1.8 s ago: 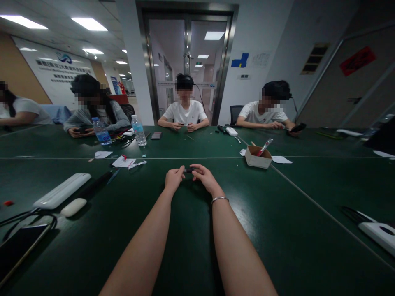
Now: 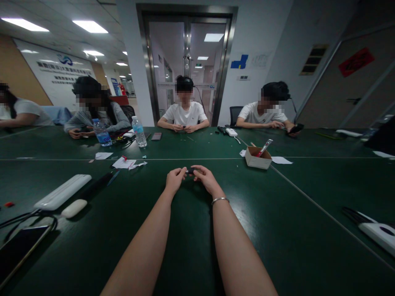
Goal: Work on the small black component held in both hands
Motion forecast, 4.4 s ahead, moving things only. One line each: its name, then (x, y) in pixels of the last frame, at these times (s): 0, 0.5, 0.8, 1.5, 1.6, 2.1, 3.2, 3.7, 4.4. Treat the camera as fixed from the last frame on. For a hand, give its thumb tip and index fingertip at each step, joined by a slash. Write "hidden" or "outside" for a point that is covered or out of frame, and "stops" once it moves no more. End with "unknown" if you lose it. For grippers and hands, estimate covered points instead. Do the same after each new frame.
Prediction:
left hand: (186, 168)/(186, 176) (184, 166)/(182, 180) (183, 165)/(187, 177) (187, 168)/(187, 171) (186, 168)/(186, 173) (185, 166)/(184, 175) (188, 170)/(187, 165) stops

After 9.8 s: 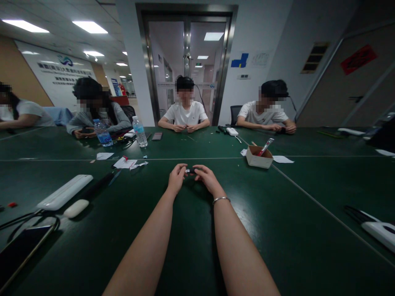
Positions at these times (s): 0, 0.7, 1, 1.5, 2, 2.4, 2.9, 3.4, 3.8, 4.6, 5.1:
left hand: (185, 169)/(187, 166) (185, 170)/(188, 166) (185, 171)/(188, 166) (187, 170)/(187, 170) (187, 169)/(187, 168) (188, 170)/(188, 169) (178, 165)/(180, 171) (185, 167)/(186, 172) (185, 167)/(186, 173) stops

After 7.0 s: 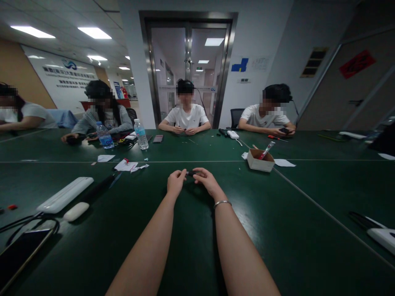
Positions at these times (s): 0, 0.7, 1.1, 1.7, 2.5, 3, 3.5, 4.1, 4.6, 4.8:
left hand: (185, 170)/(186, 177) (191, 172)/(189, 173) (190, 171)/(188, 178) (187, 169)/(186, 180) (186, 169)/(187, 180) (188, 172)/(188, 174) (190, 174)/(190, 172) (190, 173)/(189, 168) (191, 172)/(189, 171) (191, 172)/(189, 174)

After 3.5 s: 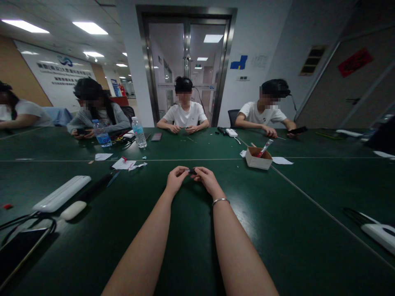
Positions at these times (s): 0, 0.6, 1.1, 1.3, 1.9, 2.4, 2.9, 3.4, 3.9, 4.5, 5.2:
left hand: (188, 172)/(188, 170) (188, 171)/(188, 167) (189, 170)/(188, 169) (189, 170)/(188, 172) (188, 171)/(188, 171) (185, 167)/(184, 177) (181, 168)/(182, 179) (184, 167)/(184, 176) (186, 168)/(187, 172) (188, 171)/(188, 168) (188, 171)/(187, 169)
right hand: (194, 169)/(194, 170) (195, 169)/(193, 170) (195, 169)/(194, 170) (195, 169)/(193, 170) (194, 170)/(193, 170) (191, 176)/(191, 169) (190, 180)/(189, 171) (191, 176)/(191, 169) (193, 172)/(192, 168) stops

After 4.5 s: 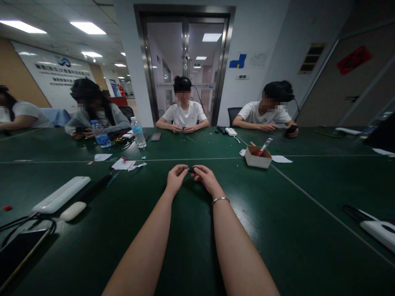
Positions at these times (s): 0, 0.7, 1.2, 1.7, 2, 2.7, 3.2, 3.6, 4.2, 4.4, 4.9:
left hand: (188, 170)/(187, 167) (188, 171)/(187, 168) (186, 167)/(186, 172) (183, 166)/(183, 178) (185, 167)/(185, 175) (190, 172)/(187, 169) stops

